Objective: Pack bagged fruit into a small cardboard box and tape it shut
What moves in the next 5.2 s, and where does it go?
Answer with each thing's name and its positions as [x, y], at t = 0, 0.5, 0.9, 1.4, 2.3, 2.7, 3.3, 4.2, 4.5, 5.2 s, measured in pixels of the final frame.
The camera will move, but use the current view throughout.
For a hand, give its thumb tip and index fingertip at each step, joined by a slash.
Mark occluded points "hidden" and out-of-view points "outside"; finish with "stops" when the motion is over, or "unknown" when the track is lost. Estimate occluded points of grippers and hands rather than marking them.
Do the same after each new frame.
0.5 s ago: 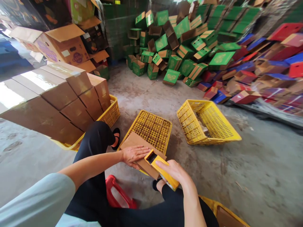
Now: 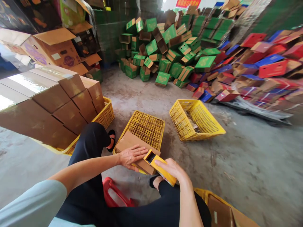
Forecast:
yellow tape dispenser: [160, 168] [161, 167] [167, 171] [167, 173] [173, 179] [181, 186] [183, 188] [191, 195] [191, 195] [170, 176]
left hand: [138, 171]/[148, 153] [141, 172]/[149, 154] [140, 173]/[149, 156] [140, 176]/[151, 161] [143, 179]/[156, 164] [144, 178]/[156, 164] [145, 181]/[159, 170] unknown
right hand: [156, 160]/[161, 170] [157, 162]/[162, 171] [162, 165]/[166, 174] [162, 167]/[167, 177] [167, 173]/[173, 181] [176, 180]/[182, 188] [177, 182]/[182, 190] [187, 189]/[190, 196] [186, 189]/[193, 195] [161, 171]/[165, 170]

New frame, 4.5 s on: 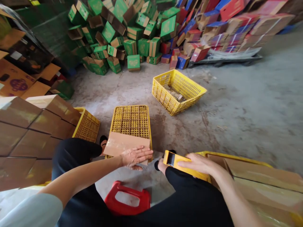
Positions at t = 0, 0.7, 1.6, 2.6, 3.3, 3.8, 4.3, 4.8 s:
yellow tape dispenser: [186, 166] [163, 156] [153, 130] [133, 128] stops
right hand: [181, 162]/[189, 164] [155, 156]/[159, 152] [152, 131]/[156, 130] [139, 144]/[142, 140] [132, 147]/[141, 138] [120, 148]/[126, 138] [135, 151]/[146, 143] [117, 159]/[120, 147]

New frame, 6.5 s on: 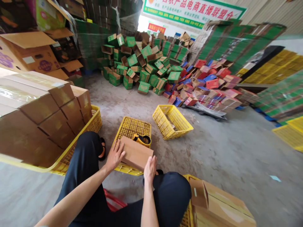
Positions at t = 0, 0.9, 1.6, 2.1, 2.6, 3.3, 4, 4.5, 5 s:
small brown cardboard box: [135, 154] [134, 152] [135, 153] [134, 153] [133, 149] stops
left hand: [124, 151]/[124, 144] [123, 147]/[124, 141] [128, 155]/[129, 147] [120, 144]/[121, 141] [113, 142]/[120, 137] [126, 163]/[127, 144] [131, 166]/[133, 150] [129, 163]/[132, 151] [129, 162]/[131, 150]

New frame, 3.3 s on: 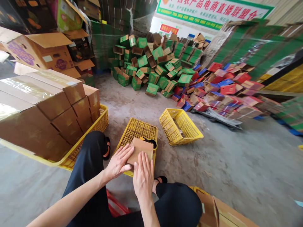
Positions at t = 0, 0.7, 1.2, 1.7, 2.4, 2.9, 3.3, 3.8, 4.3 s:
left hand: [132, 170]/[134, 148] [137, 173]/[140, 157] [135, 169]/[139, 157] [135, 168]/[138, 156] [138, 170]/[141, 156] [135, 168]/[139, 161] [133, 166]/[134, 152] [133, 165]/[133, 155] [132, 164]/[134, 156]
right hand: [136, 164]/[140, 152] [138, 165]/[142, 152] [127, 158]/[129, 145] [145, 160]/[148, 148] [141, 168]/[147, 156] [139, 169]/[140, 159] [138, 166]/[138, 154] [137, 161]/[132, 150] [134, 158]/[129, 146]

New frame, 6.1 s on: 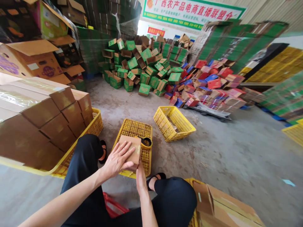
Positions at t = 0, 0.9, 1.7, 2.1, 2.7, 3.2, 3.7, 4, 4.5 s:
left hand: [133, 163]/[135, 147] [116, 152]/[116, 145] [127, 168]/[129, 155] [122, 155]/[121, 146] [119, 154]/[122, 146] [122, 156]/[122, 146] [125, 157]/[123, 144] [128, 157]/[126, 144] [130, 155]/[131, 146]

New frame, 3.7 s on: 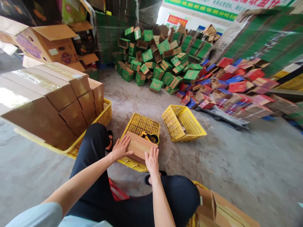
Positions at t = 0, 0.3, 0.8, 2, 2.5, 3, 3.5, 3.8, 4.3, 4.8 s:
left hand: [132, 151]/[131, 138] [135, 151]/[134, 139] [138, 150]/[140, 142] [131, 146]/[134, 139] [135, 154]/[133, 138] [136, 157]/[143, 150] [132, 144]/[134, 136] [129, 141]/[126, 132] [129, 142]/[129, 134] [128, 142]/[129, 135]
right hand: [145, 152]/[152, 147] [144, 152]/[151, 146] [146, 153]/[151, 147] [146, 152]/[150, 147] [141, 160]/[153, 150] [143, 160]/[144, 151] [140, 159]/[143, 151] [139, 158]/[143, 151] [131, 150]/[134, 144] [139, 149]/[140, 142]

